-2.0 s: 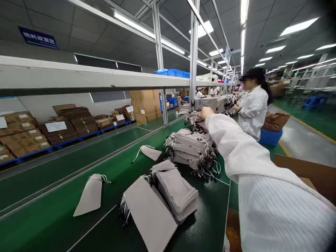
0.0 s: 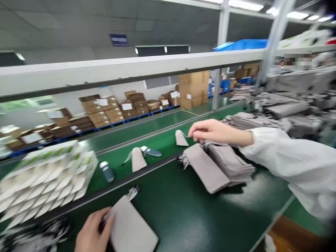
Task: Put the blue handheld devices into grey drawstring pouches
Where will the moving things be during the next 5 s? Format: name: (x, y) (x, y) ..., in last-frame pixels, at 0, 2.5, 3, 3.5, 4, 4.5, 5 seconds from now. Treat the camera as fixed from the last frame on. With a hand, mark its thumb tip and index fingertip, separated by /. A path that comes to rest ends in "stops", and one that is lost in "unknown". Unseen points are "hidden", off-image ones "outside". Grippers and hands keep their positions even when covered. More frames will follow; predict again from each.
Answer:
grey drawstring pouch: (132, 228) (72, 242) (49, 250) outside (80, 176) (128, 157) (128, 157)

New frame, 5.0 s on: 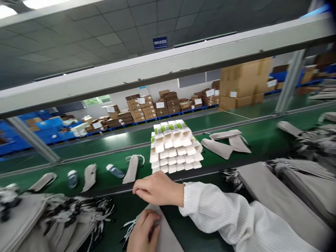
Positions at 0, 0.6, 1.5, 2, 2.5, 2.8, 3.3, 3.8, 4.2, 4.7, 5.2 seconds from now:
grey drawstring pouch: (166, 235) (166, 235) (161, 228) (162, 242) (167, 249) (169, 248) outside (166, 247) (166, 247) outside (147, 202)
blue handheld device: (116, 171) (116, 171) (116, 171) (116, 171) (116, 171) (116, 171) (116, 171) (116, 171) (162, 159) (134, 191) hidden
right hand: (139, 190)/(135, 194) (145, 207)/(145, 211) (138, 218)/(145, 219) (147, 209)/(142, 206) (148, 214)/(140, 212) (149, 215)/(140, 214) (149, 219)/(142, 219) (154, 181)/(151, 179) (170, 160)/(168, 153) (142, 178)/(147, 157) (151, 169)/(151, 165)

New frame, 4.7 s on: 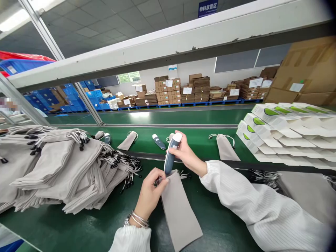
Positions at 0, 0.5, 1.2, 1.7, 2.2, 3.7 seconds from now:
grey drawstring pouch: (180, 210) (174, 168) hidden hidden hidden (244, 153)
blue handheld device: (159, 142) (159, 142) (159, 142) (147, 159) (138, 171) hidden
grey drawstring pouch: hidden (180, 217) (180, 217) (180, 217) (180, 217) (170, 182)
left hand: (165, 178)/(164, 183) (143, 160)/(141, 160) unknown
right hand: (169, 150)/(174, 133) (182, 142)/(182, 139) unknown

